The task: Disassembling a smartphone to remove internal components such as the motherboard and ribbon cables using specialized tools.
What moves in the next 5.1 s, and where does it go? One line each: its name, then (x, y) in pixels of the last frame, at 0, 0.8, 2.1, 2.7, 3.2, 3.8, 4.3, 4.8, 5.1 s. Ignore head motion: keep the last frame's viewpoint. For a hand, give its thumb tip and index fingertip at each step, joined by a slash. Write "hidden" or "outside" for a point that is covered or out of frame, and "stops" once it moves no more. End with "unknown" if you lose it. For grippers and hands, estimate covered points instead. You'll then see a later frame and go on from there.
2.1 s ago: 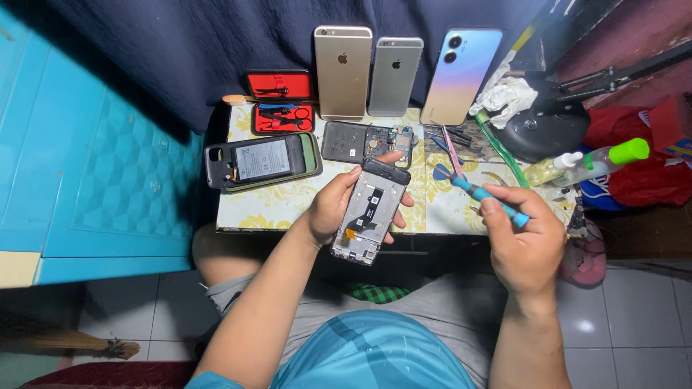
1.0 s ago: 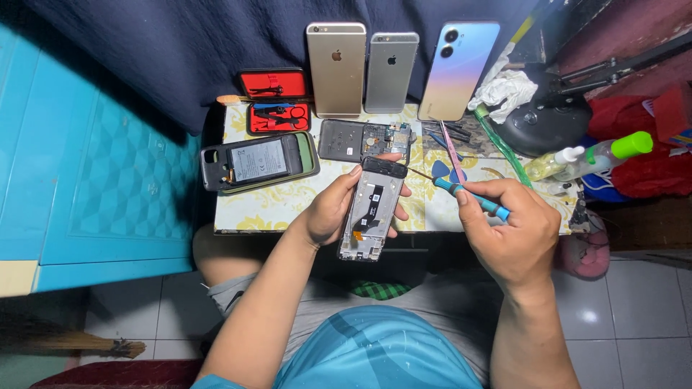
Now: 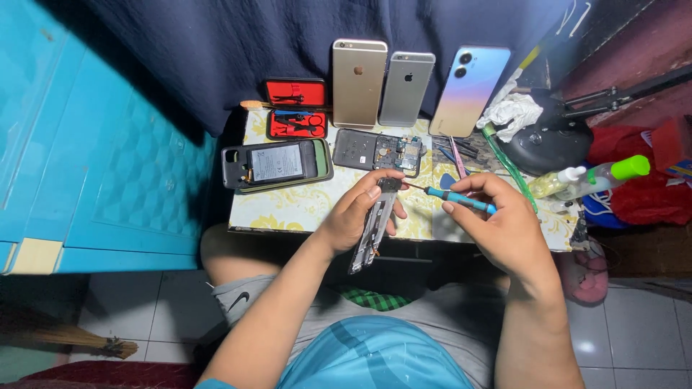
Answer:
phone display frame with ribbon cable: (375, 225) (373, 224) (373, 220) (373, 222) (374, 222) (367, 223) (342, 223) stops
blue precision screwdriver: (452, 197) (443, 196) (437, 179) (433, 179) (437, 179) (432, 171) (438, 128) (440, 124) hidden
left hand: (376, 192)/(400, 177) (376, 192)/(398, 176) (365, 180)/(388, 170) (365, 181)/(390, 171) (368, 182)/(393, 172) (353, 178)/(377, 167) (316, 184)/(338, 167) (318, 185)/(342, 167) (318, 182)/(346, 165)
right hand: (450, 204)/(454, 187) (439, 203)/(441, 178) (427, 183)/(432, 175) (429, 189)/(428, 172) (433, 184)/(433, 176) (433, 177)/(431, 167) (384, 153)/(382, 142) (371, 148)/(383, 146) (397, 158)/(390, 150)

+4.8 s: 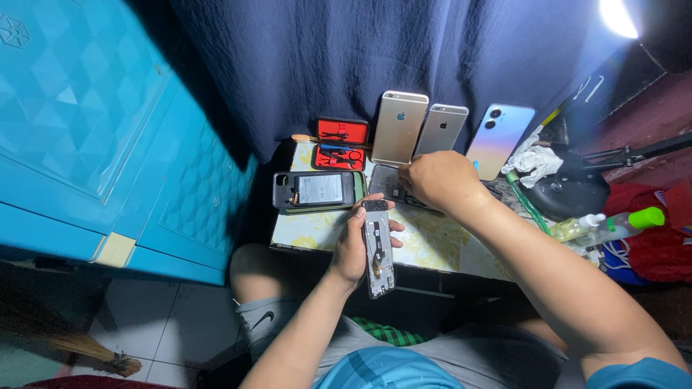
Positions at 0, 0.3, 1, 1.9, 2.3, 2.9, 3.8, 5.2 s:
blue precision screwdriver: (472, 165) hidden hidden (491, 204) (469, 202) (450, 198) (447, 199) (442, 186)
left hand: (360, 210)/(380, 196) (360, 207)/(384, 194) (374, 199)/(405, 191) (373, 198)/(411, 193) (373, 199)/(411, 194) stops
right hand: (409, 181)/(419, 180) (433, 191)/(426, 183) (467, 220)/(457, 214) (498, 204)/(492, 198) (453, 213)/(512, 182) (432, 210)/(480, 181) (431, 206)/(477, 183) (452, 190)/(467, 165)

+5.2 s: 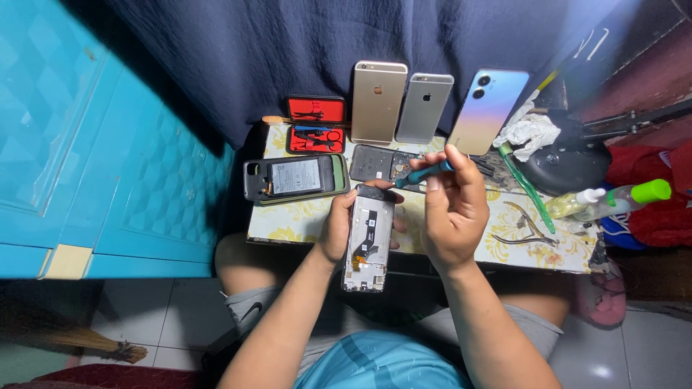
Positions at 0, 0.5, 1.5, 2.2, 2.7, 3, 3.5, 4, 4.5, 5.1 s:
phone display frame with ribbon cable: (369, 239) (368, 238) (369, 243) (371, 243) (370, 240) (370, 233) (373, 214) (372, 224) (370, 231) (374, 234)
blue precision screwdriver: (419, 175) (408, 179) (403, 181) (403, 186) (415, 173) (406, 162) (407, 158) (418, 175) (412, 185) (401, 189)
left hand: (354, 191)/(391, 183) (354, 192)/(389, 181) (353, 186)/(388, 188) (352, 188)/(384, 184) (348, 188)/(379, 176) (354, 181)/(376, 160) (355, 161)/(381, 151) (355, 172)/(387, 161) (357, 181)/(387, 177) (357, 185)/(388, 180)
right hand: (431, 179)/(447, 150) (419, 182)/(432, 155) (420, 190)/(410, 157) (403, 189)/(420, 154) (413, 182)/(444, 143) (406, 168)/(427, 142) (407, 162)/(429, 136) (415, 184)/(456, 153) (408, 194)/(446, 169) (409, 193)/(431, 179)

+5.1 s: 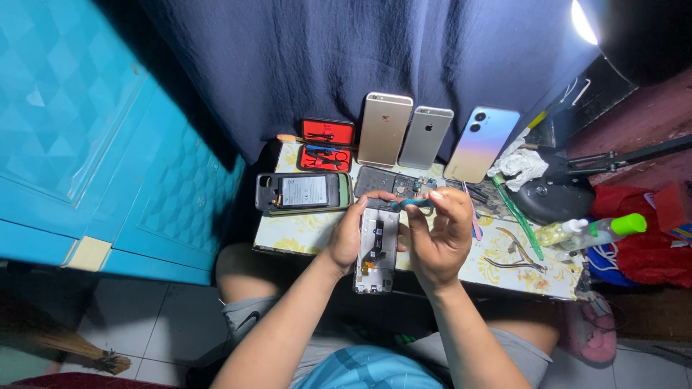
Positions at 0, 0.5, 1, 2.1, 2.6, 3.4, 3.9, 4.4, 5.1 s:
blue precision screwdriver: (407, 204) (404, 204) (403, 204) (405, 204) (403, 206) (404, 206) (411, 202) (414, 201) (427, 185)
left hand: (365, 199)/(393, 197) (365, 199)/(396, 198) (362, 198)/(390, 197) (363, 200)/(393, 199) (362, 198)/(390, 197) (360, 198)/(388, 198) (364, 197)/(392, 196) (363, 199)/(391, 196) (367, 198)/(386, 178)
right hand: (413, 209)/(434, 197) (412, 210)/(429, 193) (410, 210)/(427, 189) (420, 209)/(428, 187) (410, 212)/(425, 187) (416, 212)/(425, 187) (423, 209)/(433, 183) (422, 207)/(438, 180) (427, 189)/(454, 165)

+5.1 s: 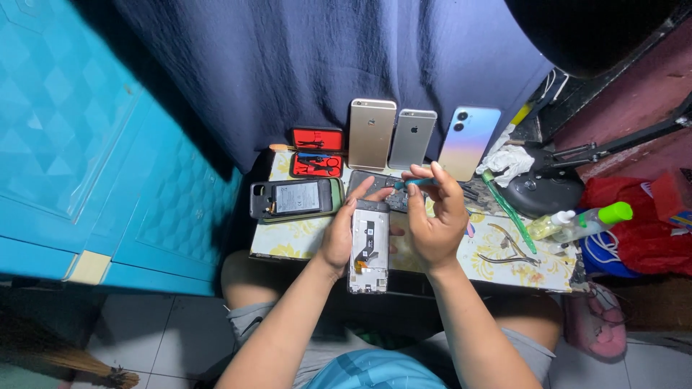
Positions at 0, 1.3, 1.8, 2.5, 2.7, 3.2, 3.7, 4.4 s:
blue precision screwdriver: (411, 184) (406, 193) (401, 198) (408, 199) (404, 200) stops
left hand: (356, 200)/(375, 180) (357, 190)/(387, 182) (357, 197)/(387, 188) stops
right hand: (412, 188)/(435, 163) (406, 195)/(428, 173) (413, 201)/(422, 179) (418, 204)/(426, 181) (410, 202)/(422, 180) (412, 204)/(420, 182) (408, 203)/(415, 181) (414, 203)/(418, 178)

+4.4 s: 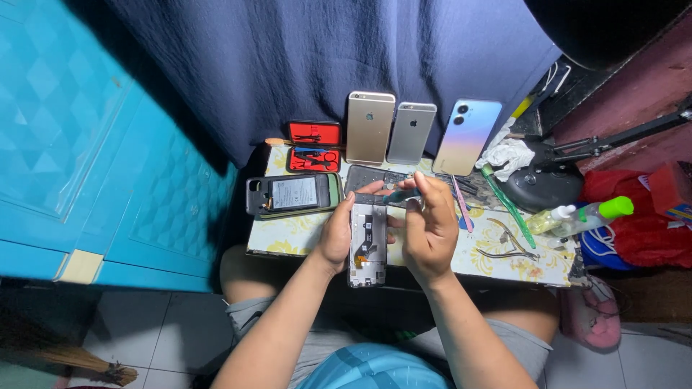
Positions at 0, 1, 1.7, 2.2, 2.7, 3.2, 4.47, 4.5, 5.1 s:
blue precision screwdriver: (398, 196) (399, 196) (403, 189) (387, 175) (400, 181) (404, 192) (398, 189) (399, 188) (394, 194)
left hand: (352, 194)/(383, 184) (353, 194)/(384, 185) (353, 194)/(380, 182) (355, 189)/(382, 173) (351, 186)/(374, 172) (353, 192)/(385, 180) stops
right hand: (412, 200)/(417, 175) (407, 200)/(415, 174) (404, 200)/(418, 178) (397, 181)/(399, 166) (409, 185)/(422, 168) (413, 196)/(431, 175) (394, 193)/(405, 174) (394, 191)/(404, 172) (404, 199)/(412, 178)

